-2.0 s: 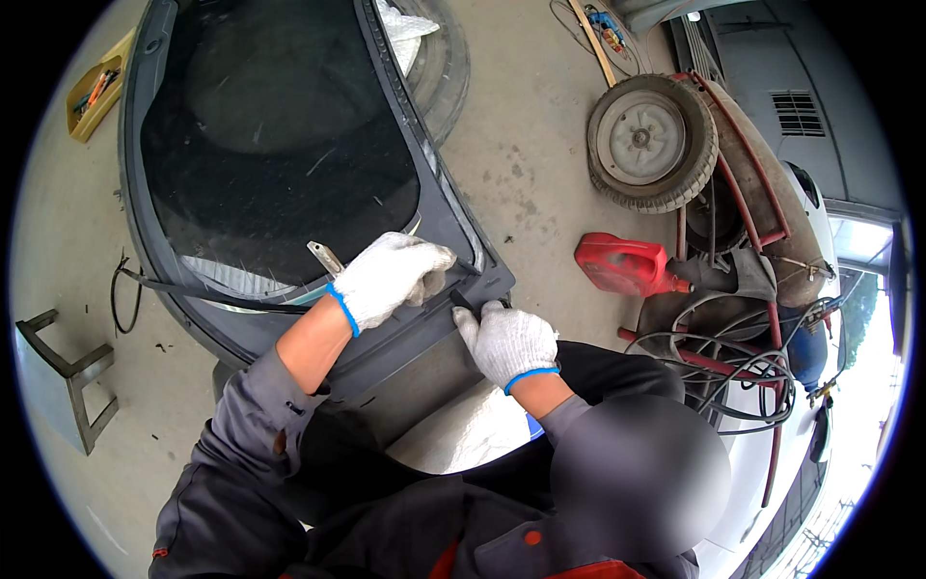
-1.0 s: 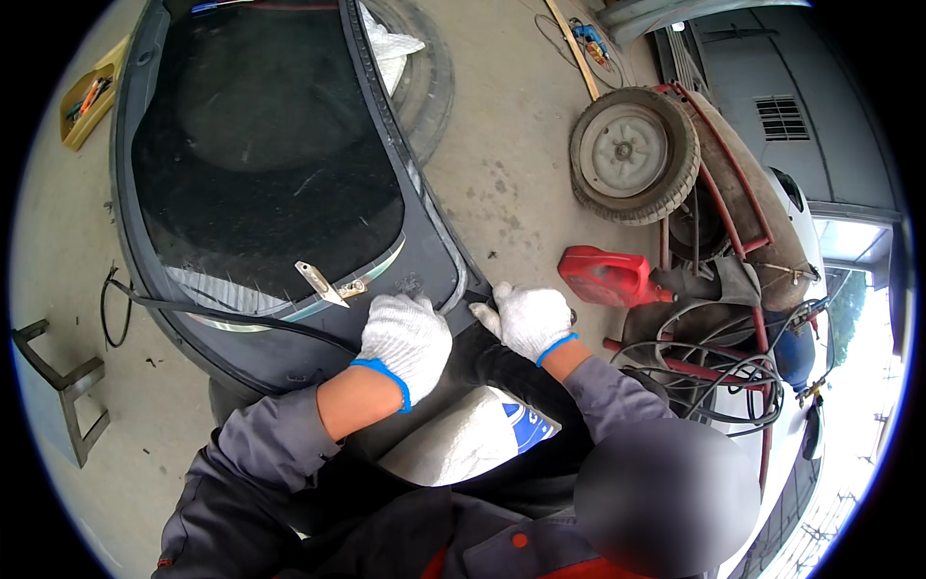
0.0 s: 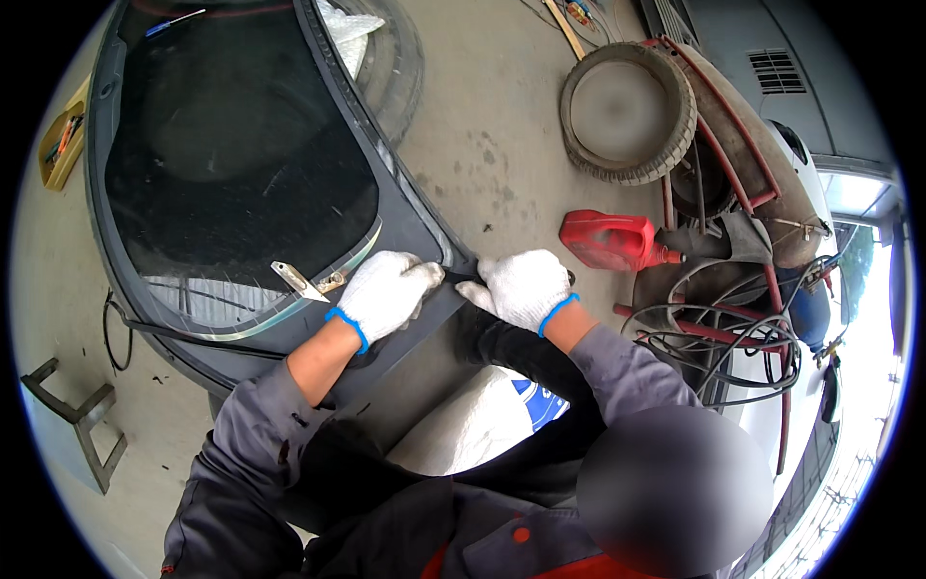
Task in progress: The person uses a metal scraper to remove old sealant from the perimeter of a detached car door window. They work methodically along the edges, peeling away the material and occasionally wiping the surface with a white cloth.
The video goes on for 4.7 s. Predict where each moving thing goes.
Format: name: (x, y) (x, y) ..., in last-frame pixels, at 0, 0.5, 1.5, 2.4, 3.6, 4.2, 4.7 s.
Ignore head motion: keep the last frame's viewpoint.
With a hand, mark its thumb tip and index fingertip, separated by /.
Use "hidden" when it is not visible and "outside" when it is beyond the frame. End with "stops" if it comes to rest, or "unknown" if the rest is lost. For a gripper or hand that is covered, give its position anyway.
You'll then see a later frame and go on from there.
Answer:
black-handled metal scraper knife: (462, 278) (459, 270) (458, 265) (461, 271) (458, 262) (458, 265) (492, 276)
left hand: (437, 268)/(423, 298) (437, 260)/(424, 287) (444, 279)/(428, 306) (427, 241)/(426, 271) (455, 288)/(437, 307) (432, 247)/(437, 272) (445, 259)/(445, 283)
right hand: (464, 291)/(497, 282) (460, 283)/(498, 282) (454, 274)/(485, 282) (462, 287)/(499, 292) (454, 269)/(480, 281) (457, 277)/(494, 279) (496, 288)/(535, 286)

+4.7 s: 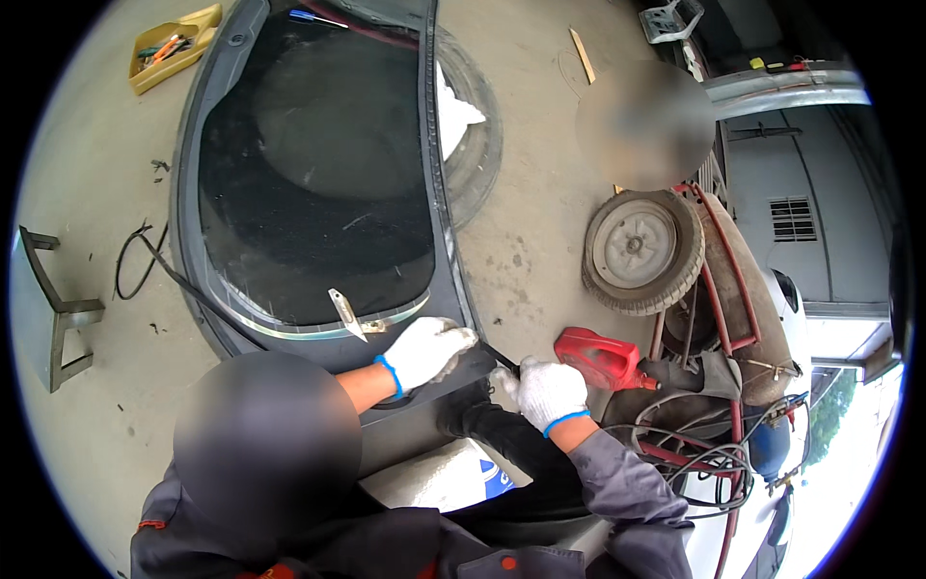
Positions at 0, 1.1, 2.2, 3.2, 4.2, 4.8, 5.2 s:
black-handled metal scraper knife: (502, 362) (453, 310) (428, 288) (398, 302) (498, 232) (447, 246) (444, 249)
left hand: (476, 336)/(468, 355) (457, 373)/(437, 363) (450, 341)/(420, 340) (416, 358)/(399, 359) (459, 360)/(435, 344) (460, 362)/(430, 370) (461, 363)/(431, 369)
right hand: (503, 372)/(533, 379) (439, 322)/(468, 325) (434, 299)/(434, 297) (408, 336)/(414, 335) (496, 244)/(480, 251) (453, 243)/(452, 257) (452, 247)/(454, 259)

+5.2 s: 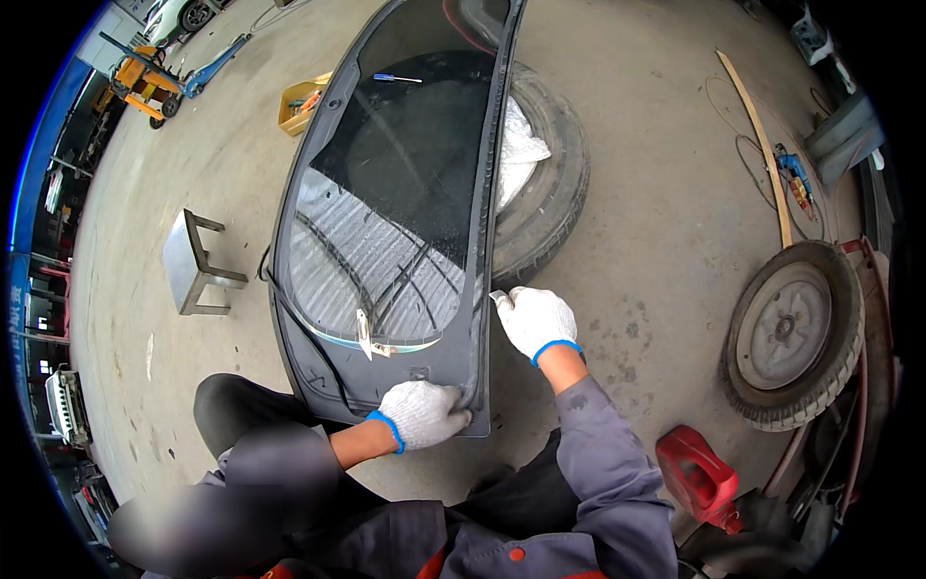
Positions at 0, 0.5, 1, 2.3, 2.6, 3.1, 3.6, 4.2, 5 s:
black-handled metal scraper knife: (499, 297) (498, 293) (498, 299) (494, 340) (493, 336) (520, 303) (531, 297) (507, 311) (496, 304)
left hand: (470, 417)/(444, 411) (460, 441)/(443, 410) (462, 439)/(446, 411) (461, 438)/(447, 410) (461, 436)/(446, 410) (478, 330)/(493, 318) (459, 328)/(471, 317) (482, 255)/(488, 257) (439, 497)/(460, 489)
right hand: (503, 296)/(515, 310) (496, 292)/(510, 302) (499, 300)/(511, 306) (494, 343)/(509, 342) (494, 340)/(508, 343) (529, 300)/(535, 308) (537, 298)/(542, 309) (514, 311)/(520, 318) (500, 304)/(511, 308)

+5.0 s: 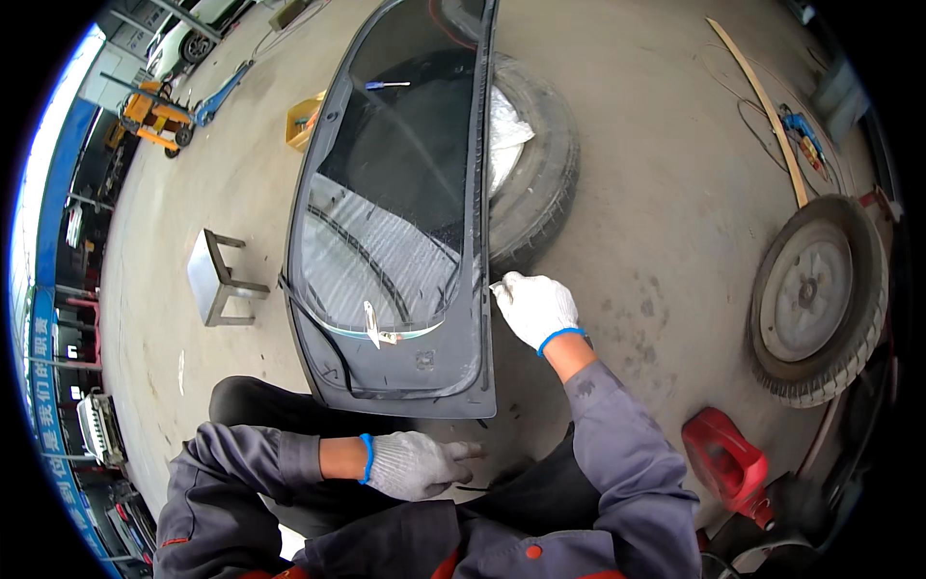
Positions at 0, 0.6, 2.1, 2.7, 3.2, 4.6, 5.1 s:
black-handled metal scraper knife: (496, 288) (500, 297) (514, 282) (508, 284) (511, 281) (509, 310) (477, 250)
left hand: (443, 484)/(465, 477) (462, 408)/(448, 390) (458, 410)/(433, 405) (466, 409)/(445, 405) (472, 403)/(452, 402) (471, 393)/(450, 392) (476, 387)/(463, 354)
right hand: (499, 288)/(513, 292) (503, 296)/(522, 301) (516, 277)/(537, 284) (508, 278)/(529, 285) (508, 281)/(529, 288) (506, 313)/(529, 319) (578, 249)/(569, 270)

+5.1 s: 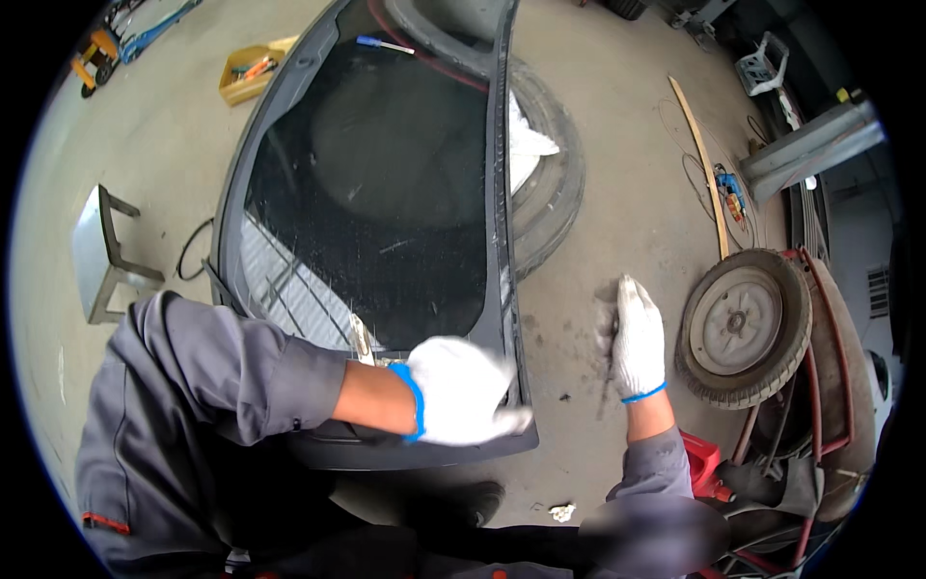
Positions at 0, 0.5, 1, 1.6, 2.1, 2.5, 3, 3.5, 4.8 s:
black-handled metal scraper knife: (503, 262) (484, 177) (448, 239) (473, 243) (480, 246) (482, 251) (483, 254) (485, 279) (463, 402)
long black rubber sealant strip: (223, 289) (223, 289) (293, 363) (300, 365) (314, 374) (312, 371) (316, 373) (323, 380) (352, 451)
left hand: (524, 420)/(483, 382) (473, 202)/(440, 203) (445, 259)/(432, 235) (463, 258)/(456, 237) (466, 258)/(472, 240) (469, 266)/(472, 246) (469, 280)/(476, 254) (468, 304)/(475, 276) (436, 408)/(439, 380)
right hand: (627, 278)/(605, 295) (508, 312)/(540, 287) (434, 439)/(451, 427) (435, 441)/(458, 425) (433, 441)/(467, 433) (432, 436)/(464, 432) (430, 435)/(466, 431) (431, 433)/(468, 431) (465, 529)/(485, 505)

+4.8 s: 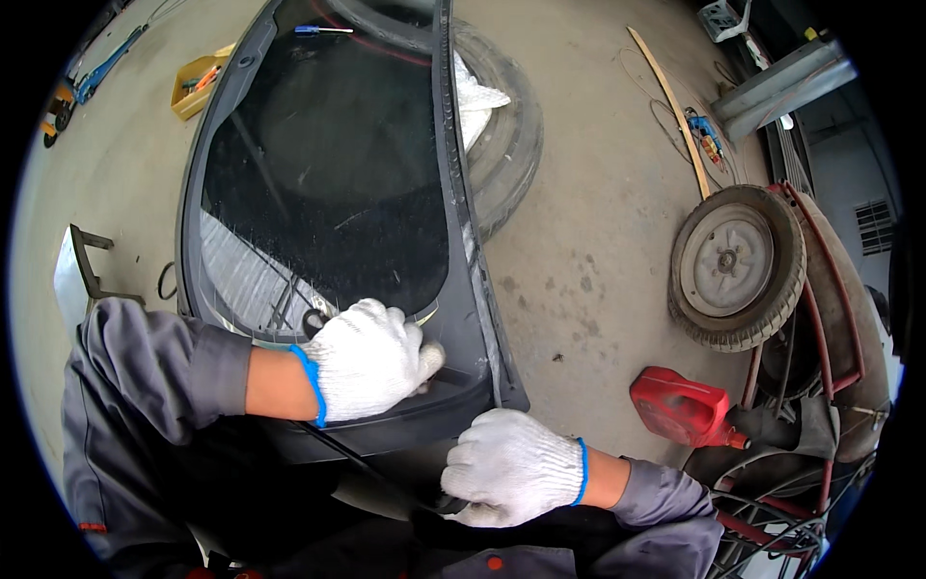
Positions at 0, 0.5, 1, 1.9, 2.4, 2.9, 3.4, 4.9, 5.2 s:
black-handled metal scraper knife: (441, 373) (464, 366) (466, 363) (457, 364) (459, 375) (463, 369) (467, 366) (462, 317) (461, 308)
long black rubber sealant strip: (321, 437) (329, 425) (322, 432) (341, 438) (358, 447) (352, 450) (338, 436) (310, 430) (304, 427)
left hand: (413, 383)/(413, 354) (444, 390)/(430, 349) (436, 382)/(437, 346) (420, 376)/(435, 342) (418, 384)/(438, 354) (422, 377)/(436, 349) (440, 381)/(442, 346) (444, 334)/(423, 314) (443, 321)/(419, 306)
right hand: (458, 511)/(476, 483) (456, 502)/(473, 477) (449, 506)/(471, 476) (427, 502)/(457, 474) (422, 502)/(454, 474) (421, 506)/(454, 477) (433, 502)/(458, 477) (435, 538)/(463, 499) (434, 545)/(463, 500)

